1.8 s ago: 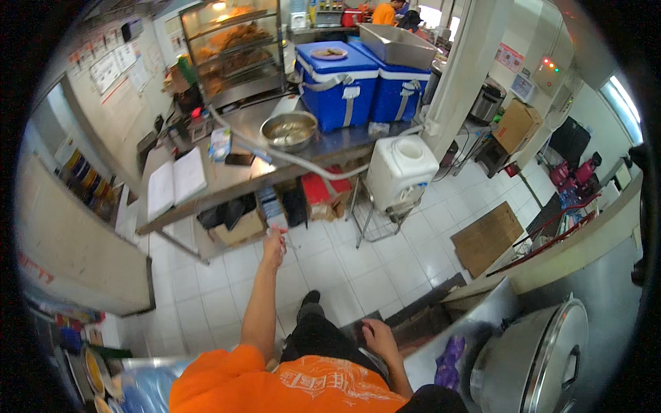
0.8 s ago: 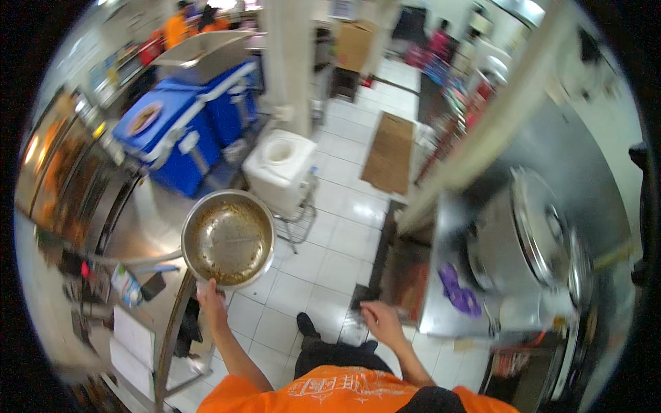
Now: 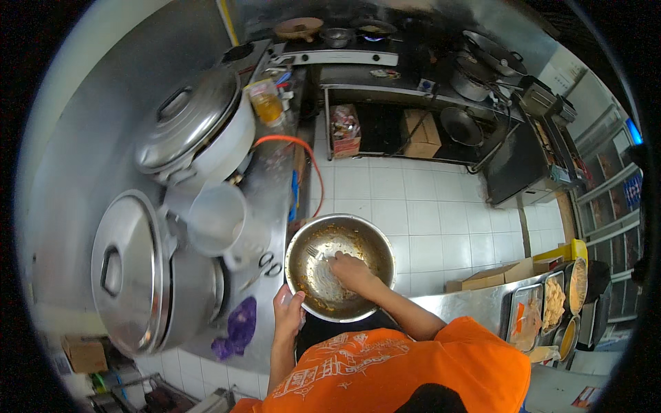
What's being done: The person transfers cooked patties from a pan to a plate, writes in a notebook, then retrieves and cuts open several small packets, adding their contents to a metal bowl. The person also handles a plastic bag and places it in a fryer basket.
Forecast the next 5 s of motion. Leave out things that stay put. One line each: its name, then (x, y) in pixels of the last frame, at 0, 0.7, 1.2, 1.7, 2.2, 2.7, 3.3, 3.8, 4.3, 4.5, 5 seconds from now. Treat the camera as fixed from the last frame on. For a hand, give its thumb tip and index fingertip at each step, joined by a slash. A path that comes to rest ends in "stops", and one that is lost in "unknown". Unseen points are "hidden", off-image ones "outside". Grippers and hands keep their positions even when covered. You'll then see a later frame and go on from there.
large metal mixing bowl: (339, 267) (348, 102) (340, 69) stops
metal fork: (322, 257) (410, 120) (410, 79) (411, 76) (412, 79) hidden hidden hidden hidden hidden hidden
silver foil seasoning packets: (380, 73) (380, 73) (380, 73) (380, 73) (375, 76) (376, 79) (403, 65) (448, 150) (455, 239) (428, 275) (381, 319)
crumpled clear plastic bag: (293, 310) (312, 134) (319, 98) (317, 101) (319, 84) (334, 65) (389, 69) (395, 112) (432, 215) (420, 255) (395, 303)
left hand: (301, 290)/(300, 287) (319, 121)/(315, 122) (322, 89)/(318, 90) (312, 90)/(310, 97) (319, 78)/(316, 81) (340, 63)/(338, 63) (399, 68)/(400, 77) (408, 116)/(402, 121) (453, 226)/(435, 238) (449, 267)/(419, 275) (382, 320)/(379, 317)
right hand: (340, 271)/(335, 263) (406, 119)/(407, 114) (408, 93)/(409, 85) (405, 85)/(406, 83) (382, 82)/(380, 78) (379, 84)/(378, 83) (403, 68)/(404, 67) (441, 155)/(443, 158) (451, 245)/(450, 247) (427, 281)/(426, 283) (354, 320)/(354, 320)

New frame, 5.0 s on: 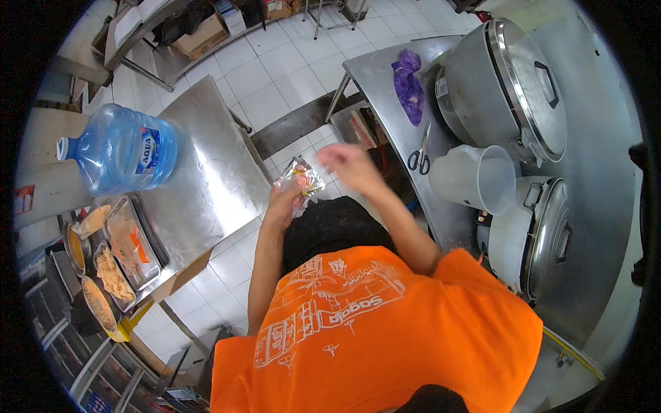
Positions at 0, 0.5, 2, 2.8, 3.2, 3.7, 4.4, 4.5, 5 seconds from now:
silver foil seasoning packets: (302, 177) (255, 210) (398, 394) (410, 388) (413, 389) (436, 376) (440, 356) (442, 350) (438, 356)
black-handled scissors: (421, 153) (419, 152) (391, 398) (403, 392) (403, 390) (390, 381) (396, 381) stops
crumpled clear plastic bag: (294, 200) (281, 229) (404, 375) (410, 373) (415, 374) (435, 363) (444, 341) hidden hidden
left hand: (298, 176)/(300, 176) (251, 210)/(257, 202) (402, 392)/(396, 383) (409, 388)/(406, 380) (411, 389)/(409, 381) (436, 376)/(433, 368) (442, 353)/(444, 350) (444, 342)/(446, 341) (442, 348)/(443, 348)
right hand: (328, 160)/(325, 159) (415, 160)/(428, 154) (388, 383)/(382, 388) (402, 385)/(396, 386) (405, 385)/(399, 385) (389, 377)/(387, 380) (435, 360)/(434, 359) (426, 365)/(427, 365) (434, 358)/(438, 359)

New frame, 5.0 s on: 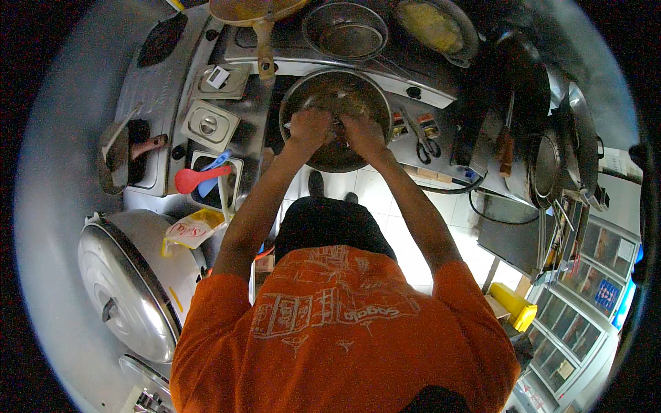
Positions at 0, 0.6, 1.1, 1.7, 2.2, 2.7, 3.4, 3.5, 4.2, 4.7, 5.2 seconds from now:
silver foil seasoning packets: (337, 126) (332, 122) (335, 124) (398, 166) hidden hidden hidden hidden hidden hidden hidden
black and orange sauce packet: (398, 125) (398, 125) (398, 125) (398, 125) (398, 125) (398, 125) (401, 154) (406, 161) (429, 163) (423, 163) (411, 162)
black and orange sauce packet: (429, 126) (429, 126) (429, 126) (429, 126) (429, 126) (429, 126) (445, 141) (449, 162) (439, 164) (429, 167) (416, 164)
crumpled clear plastic bag: hidden hidden hidden (270, 210) (271, 278) (348, 226) (389, 164) (390, 165) (399, 184) (397, 188) (389, 189)
left hand: (321, 123)/(319, 119) (311, 119)/(310, 120) (309, 124)/(313, 115) (275, 179)/(275, 178) (281, 259)/(280, 261) (362, 222)/(366, 218) (392, 160)/(398, 147) (392, 162)/(396, 152) (426, 166)/(418, 157) (414, 158)/(410, 152) (412, 160)/(406, 149)
right hand: (345, 124)/(341, 110) (347, 124)/(350, 124) (355, 123)/(355, 120) (400, 180)/(396, 184) (338, 156)/(339, 157) (382, 187)/(380, 187) (447, 147)/(452, 139) (448, 162)/(453, 152) (443, 160)/(445, 154) (434, 154)/(436, 149) (416, 148)/(418, 144)

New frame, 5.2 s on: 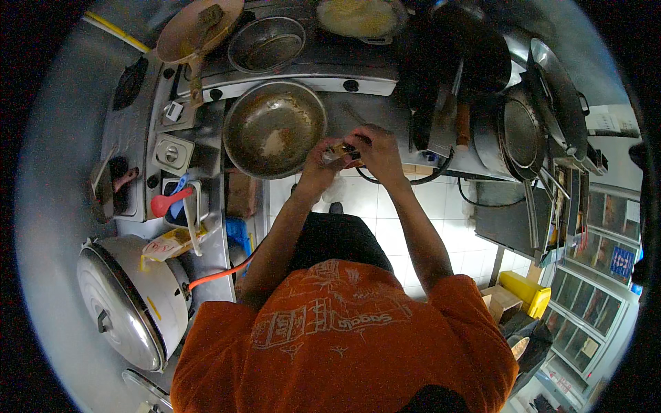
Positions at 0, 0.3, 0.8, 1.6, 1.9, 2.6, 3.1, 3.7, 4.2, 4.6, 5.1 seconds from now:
black-handled scissors: (357, 119) (357, 119) (369, 130) (351, 168) (324, 128) (333, 125) (343, 165) (322, 149) (319, 148) (313, 148) (306, 146)
black and orange sauce packet: (346, 154) (340, 150) (324, 142) (279, 127) (287, 139) (288, 135) (274, 117) (278, 119) (286, 122) (290, 125) (282, 131)
black and orange sauce packet: (350, 155) (345, 151) (329, 144) (288, 127) (297, 140) (301, 135) (286, 118) (290, 120) (297, 123) (299, 126) (293, 132)
crumpled clear plastic bag: (332, 186) (328, 182) (315, 173) (290, 158) (289, 175) (285, 180) (280, 162) (284, 164) (287, 165) (288, 163) (281, 164)
left hand: (348, 152)/(344, 143) (334, 144)/(333, 143) (310, 136)/(325, 135) (269, 124)/(283, 120) (280, 133)/(290, 131) (293, 141)/(291, 129) (281, 125)/(280, 113) (286, 127)/(282, 117) (289, 127)/(287, 116) (281, 124)/(287, 121) (275, 124)/(280, 125)
right hand: (348, 139)/(351, 135) (347, 137)/(350, 134) (374, 136)/(381, 134) (339, 192)/(346, 171) (305, 157)/(323, 133) (313, 147)/(329, 132) (327, 180)/(341, 150) (314, 177)/(327, 153) (310, 172)/(323, 152) (303, 167)/(315, 147) (294, 165)/(310, 148)

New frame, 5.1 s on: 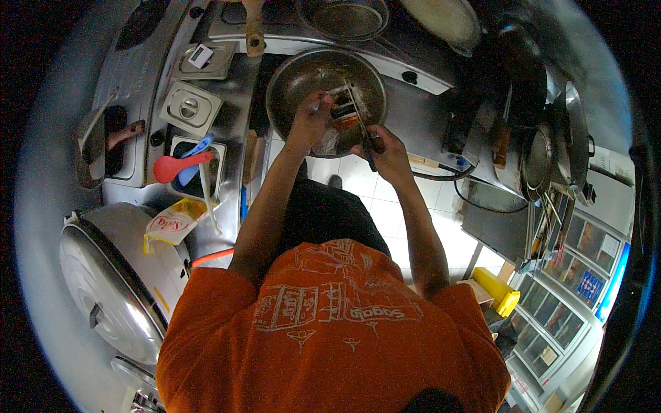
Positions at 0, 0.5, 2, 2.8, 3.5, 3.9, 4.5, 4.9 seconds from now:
black-handled scissors: (364, 129) (358, 125) (416, 131) stops
black and orange sauce packet: (344, 108) (339, 110) (330, 106) (332, 94) (335, 96) (339, 114) (399, 148) (339, 146)
black and orange sauce packet: (346, 109) (341, 111) (332, 107) (334, 95) (338, 97) (341, 115) (402, 149) (340, 146)
crumpled clear plastic bag: (326, 140) (319, 139) (314, 116) hidden hidden hidden (265, 206) (267, 225)
left hand: (331, 97)/(332, 97) (327, 97)/(325, 101) (317, 95)/(313, 90) (315, 100)/(319, 89) (325, 99)/(333, 89) (307, 99)/(310, 84) (263, 168)/(263, 163) (271, 192)/(270, 187)
right hand: (350, 147)/(364, 132) (344, 139)/(354, 133) (371, 122)/(374, 106) (339, 98)/(337, 86) (338, 100)/(335, 88) (348, 110)/(342, 100) (398, 150)/(401, 146) (332, 146)/(333, 143)

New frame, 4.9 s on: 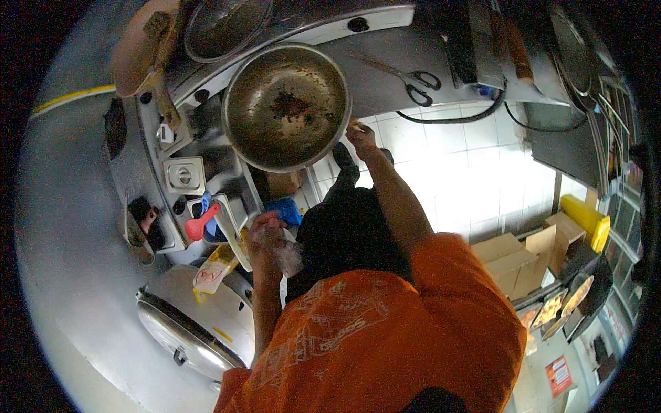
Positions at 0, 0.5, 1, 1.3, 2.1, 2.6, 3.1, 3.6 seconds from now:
wire mesh strainer: (233, 27) (233, 27) (218, 8) outside outside outside outside (240, 12)
crumpled clear plastic bag: (283, 251) (292, 231) (277, 224) (280, 206) (281, 190) (276, 193) (255, 195) (258, 170)
left hand: (274, 220)/(274, 214) (280, 198)/(284, 192) (257, 182)/(267, 175) (260, 174)/(267, 165) (258, 152)/(266, 147) (254, 154)/(265, 147) (232, 168)/(233, 149) (250, 148)/(251, 132)
right hand: (346, 131)/(347, 127) (403, 87)/(400, 77) (284, 8)/(294, 4) outside outside outside outside (286, 27)/(288, 20)

